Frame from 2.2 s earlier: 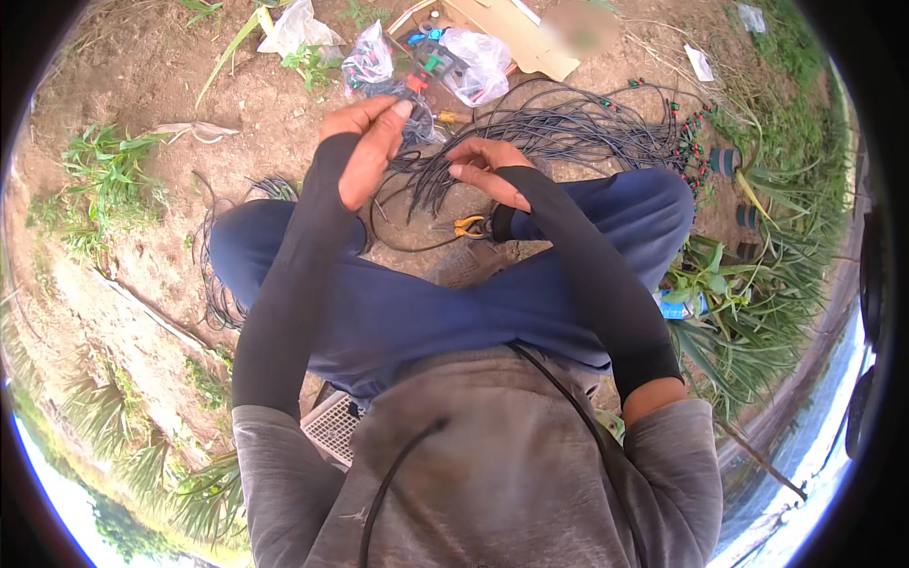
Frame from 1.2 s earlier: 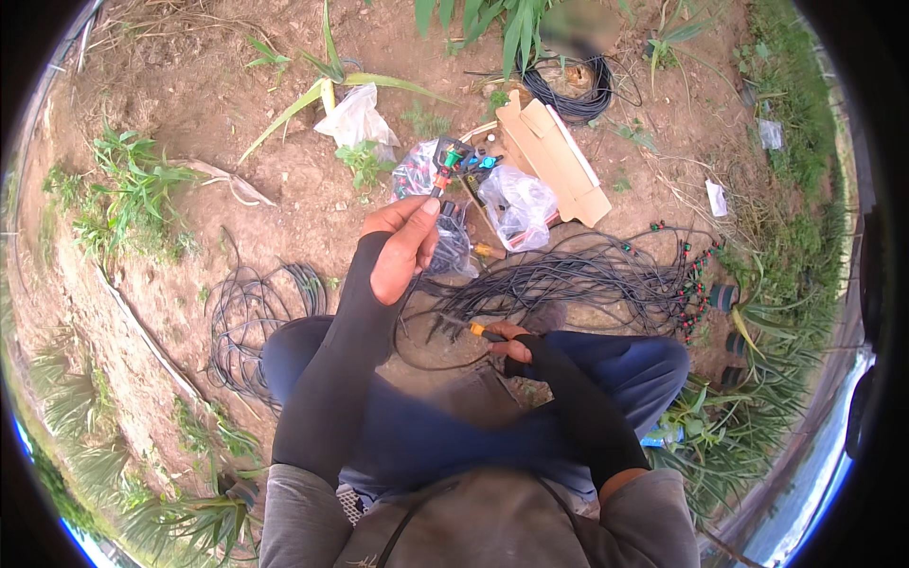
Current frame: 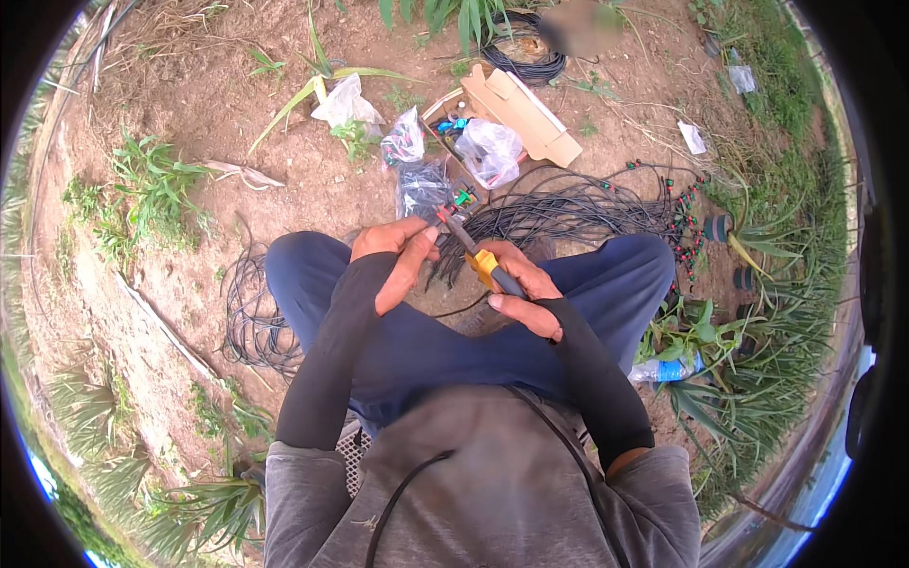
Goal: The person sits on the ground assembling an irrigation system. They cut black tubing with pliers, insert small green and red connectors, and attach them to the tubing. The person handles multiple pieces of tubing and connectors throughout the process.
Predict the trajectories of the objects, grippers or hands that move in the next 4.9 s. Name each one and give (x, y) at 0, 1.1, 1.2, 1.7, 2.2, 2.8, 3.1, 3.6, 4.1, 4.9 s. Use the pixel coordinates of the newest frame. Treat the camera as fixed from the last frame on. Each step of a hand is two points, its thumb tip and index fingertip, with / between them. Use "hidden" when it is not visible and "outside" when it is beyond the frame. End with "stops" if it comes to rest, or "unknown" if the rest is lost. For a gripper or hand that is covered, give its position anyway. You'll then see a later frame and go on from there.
yellow-handled pliers: (481, 261) (496, 321) (498, 323) (505, 325) (509, 324) (498, 313) (492, 309) (492, 305) (465, 293) (434, 298)
green and red sprinkler on black tubing: (453, 206) (481, 274) (482, 277) (487, 274) (489, 273) (473, 263) (467, 260) (468, 255) (440, 200) (532, 212)
left hand: (430, 235)/(434, 241) (454, 290)/(445, 296) (452, 298)/(447, 310) (460, 288)/(449, 291) (463, 290)/(458, 290) (456, 280)/(448, 290) (448, 281)/(436, 295) (454, 276)/(448, 292) (433, 231)/(447, 233) (476, 265)/(473, 261)
right hand: (496, 303)/(494, 289) (491, 339)/(474, 308) (496, 337)/(478, 310) (509, 352)/(483, 311) (510, 350)/(487, 308) (514, 344)/(486, 303) (508, 342)/(477, 302) (514, 334)/(482, 287) (477, 314)/(464, 281) (514, 220)/(503, 213)

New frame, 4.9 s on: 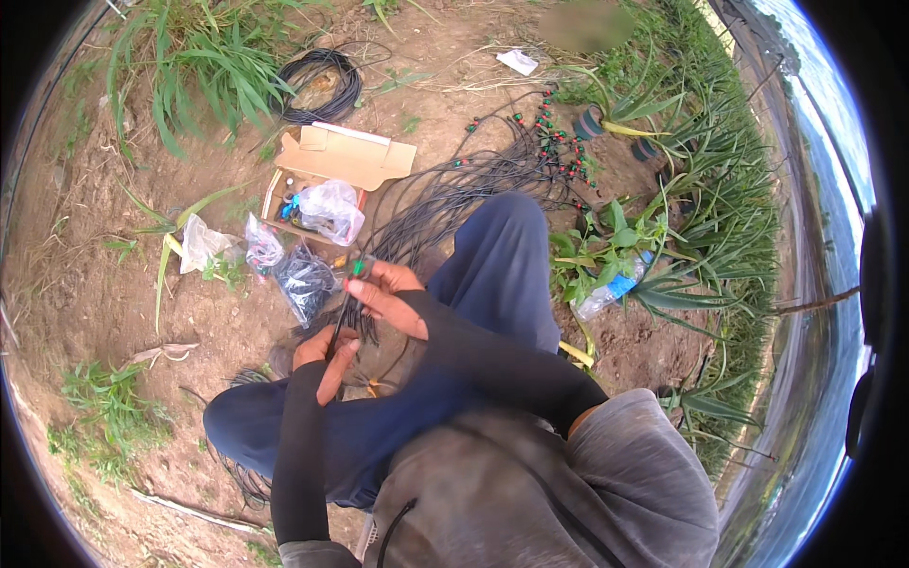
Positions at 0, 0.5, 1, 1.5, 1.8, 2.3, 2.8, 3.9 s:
green and red sprinkler on black tubing: (355, 275) (550, 105) (627, 111) (589, 118) (573, 121) hidden hidden hidden
length of black tubing: hidden hidden hidden hidden hidden hidden outside (289, 346)
left hand: (353, 341)/(352, 337) (335, 338)/(332, 332) (309, 345)/(312, 344) (311, 319)/(319, 313) (382, 282)/(378, 261) unknown
right hand: (352, 287)/(343, 284) (546, 104)/(541, 110) (631, 114)/(624, 116) (598, 124)/(594, 129) (548, 148)/(539, 146) (555, 198)/(534, 198) (568, 205)/(552, 203) (395, 330)/(346, 374)

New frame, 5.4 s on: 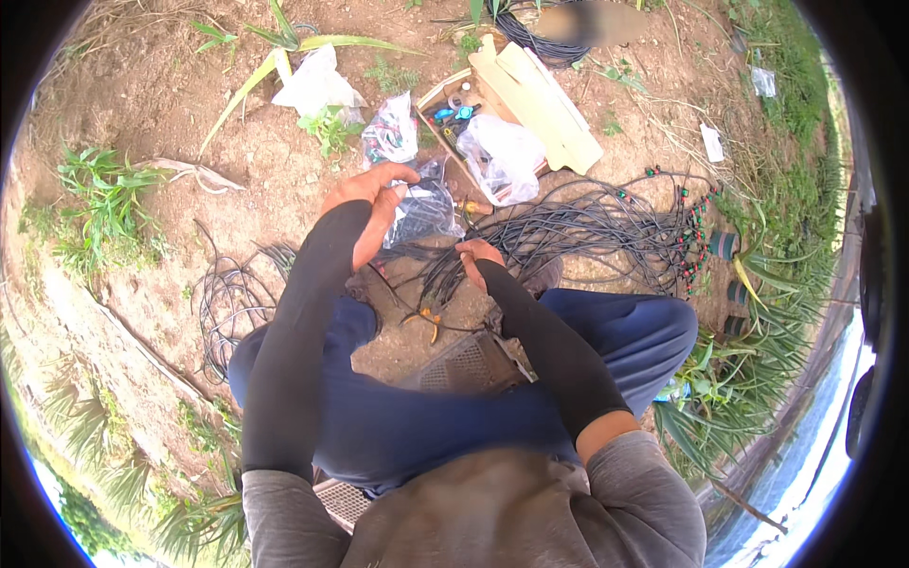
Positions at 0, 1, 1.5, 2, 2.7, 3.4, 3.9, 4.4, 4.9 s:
length of black tubing: (398, 298) (409, 137) (401, 138) (420, 167) (496, 348) (499, 401) (485, 406) (490, 416) (490, 419)
small black connector: hidden hidden hidden (475, 221) (507, 371) (535, 404) (523, 421) (512, 420) (509, 419)
left hand: (390, 193)/(408, 182) (384, 153)/(395, 148) (377, 154)/(384, 151) (418, 181)/(414, 186) (508, 363)/(501, 356) (499, 410)/(507, 391) (485, 415)/(496, 398) (486, 420)/(499, 403) (488, 425)/(499, 409)
right hand: (465, 253)/(459, 248) (446, 233)/(455, 228) (442, 225)/(453, 228) (487, 221)/(480, 224) (512, 365)/(506, 337) (543, 405)/(543, 390) (533, 422)/(534, 410) (520, 419)/(518, 411) (521, 417)/(522, 413)

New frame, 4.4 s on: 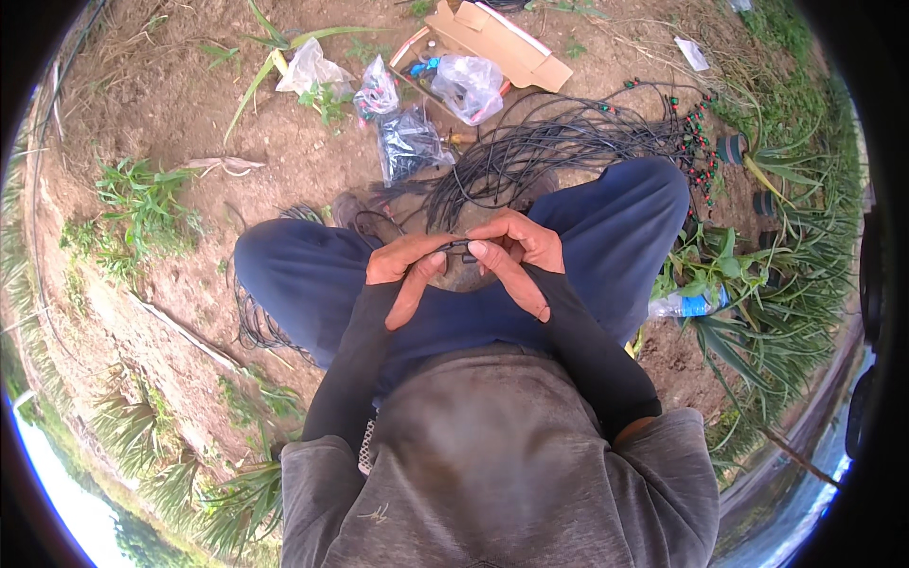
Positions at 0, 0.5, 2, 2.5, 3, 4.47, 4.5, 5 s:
length of black tubing: (442, 248) (443, 253) (448, 278) (453, 259) (456, 267) (459, 274) (461, 277) (469, 285)
small black connector: (466, 251) (464, 251) (459, 278) (466, 268) (477, 259) (474, 264) (476, 268) (487, 290)
left hand: (440, 255)/(452, 238) (442, 260)/(452, 243) (442, 281)/(449, 279) (435, 264)/(447, 252) (453, 267)/(461, 280) (454, 279)/(456, 279) (456, 280)/(458, 280) (456, 293)/(459, 287)
right hand: (474, 248)/(471, 241) (477, 250)/(474, 241) (482, 286)/(475, 278) (467, 256)/(466, 259) (489, 265)/(478, 247) (486, 276)/(490, 261) (485, 273)/(493, 266) (498, 275)/(491, 291)

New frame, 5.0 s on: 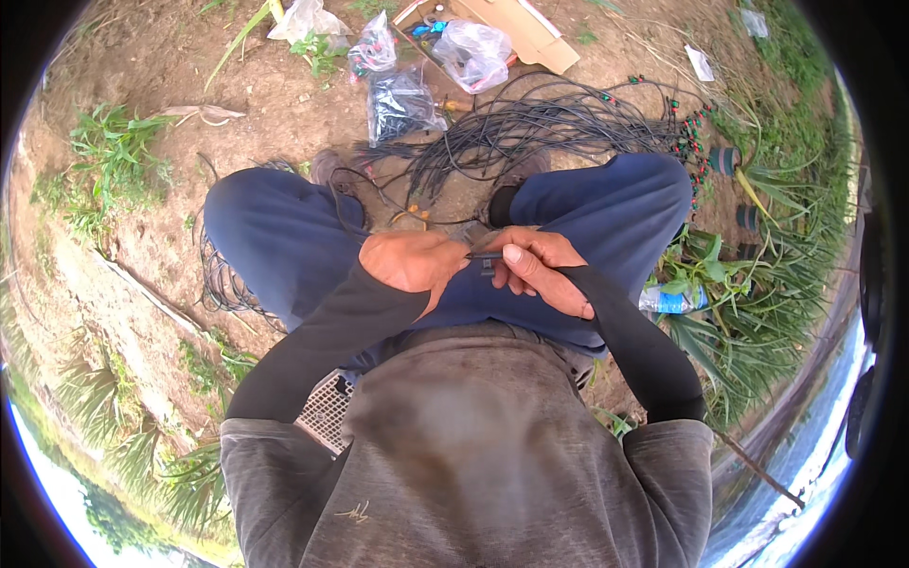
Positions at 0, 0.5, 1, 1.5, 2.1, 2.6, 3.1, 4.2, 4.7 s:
length of black tubing: (469, 256) (356, 232) (361, 244) (361, 235) (367, 248) (383, 249) (369, 234) (361, 244) (360, 237)
small black connector: (487, 263) (485, 289) (479, 298) (489, 288) (477, 299) (476, 307) (495, 276) (480, 301) (482, 292)
left hand: (453, 264)/(458, 257) (468, 296)/(464, 308) (458, 303)/(455, 294) (457, 283)/(462, 266) (470, 292)/(457, 304) (473, 297)/(463, 325) (467, 278)/(470, 289) (465, 306)/(450, 304) (450, 294)/(460, 275)
right hand: (504, 248)/(489, 264) (497, 295)/(503, 282) (485, 301)/(497, 302) (494, 270)/(483, 303) (479, 302)/(485, 300) (494, 315)/(497, 302) (499, 270)/(497, 269) (489, 304)/(498, 296) (485, 273)/(492, 306)

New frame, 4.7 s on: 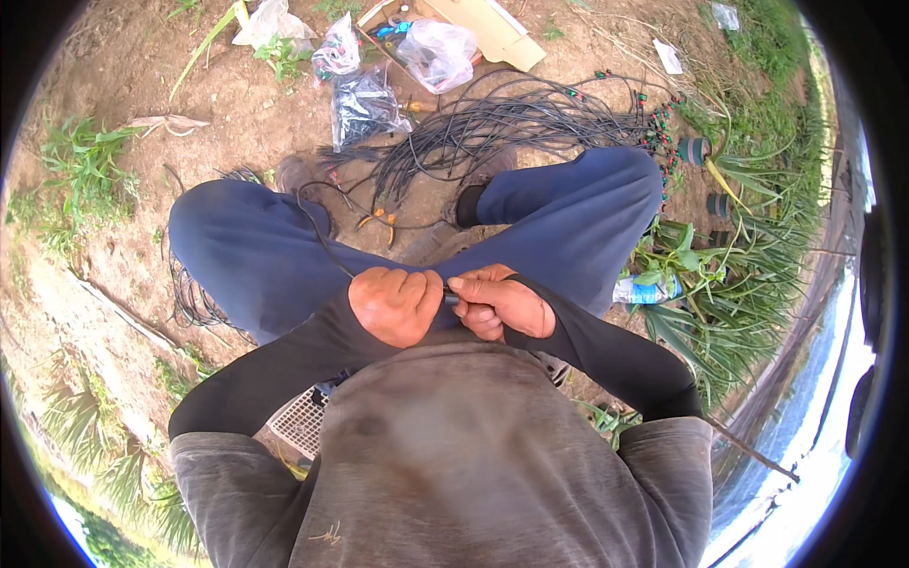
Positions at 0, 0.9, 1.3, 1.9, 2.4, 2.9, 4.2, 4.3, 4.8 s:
length of black tubing: (324, 246) (330, 254) (339, 255) (333, 243) (349, 245) (317, 195) (446, 163) stops
small black connector: (452, 295) (452, 296) (459, 301) (452, 294) (453, 291) (471, 189) (472, 138) (471, 140) (467, 146)
left hand: (419, 300)/(428, 280) (438, 305)/(422, 301) (422, 300)/(420, 296) (435, 279)/(422, 291) (447, 284)/(428, 315) (433, 161)/(445, 226) (447, 173)/(454, 150) (443, 173)/(452, 150) (446, 186)/(449, 156)
right hand: (453, 276)/(463, 310) (466, 299)/(479, 291) (457, 285)/(465, 312) (453, 278)/(451, 298) (462, 298)/(478, 294) (494, 200)/(469, 158) (493, 138)/(488, 151) (494, 133)/(487, 152) (487, 137)/(484, 157)

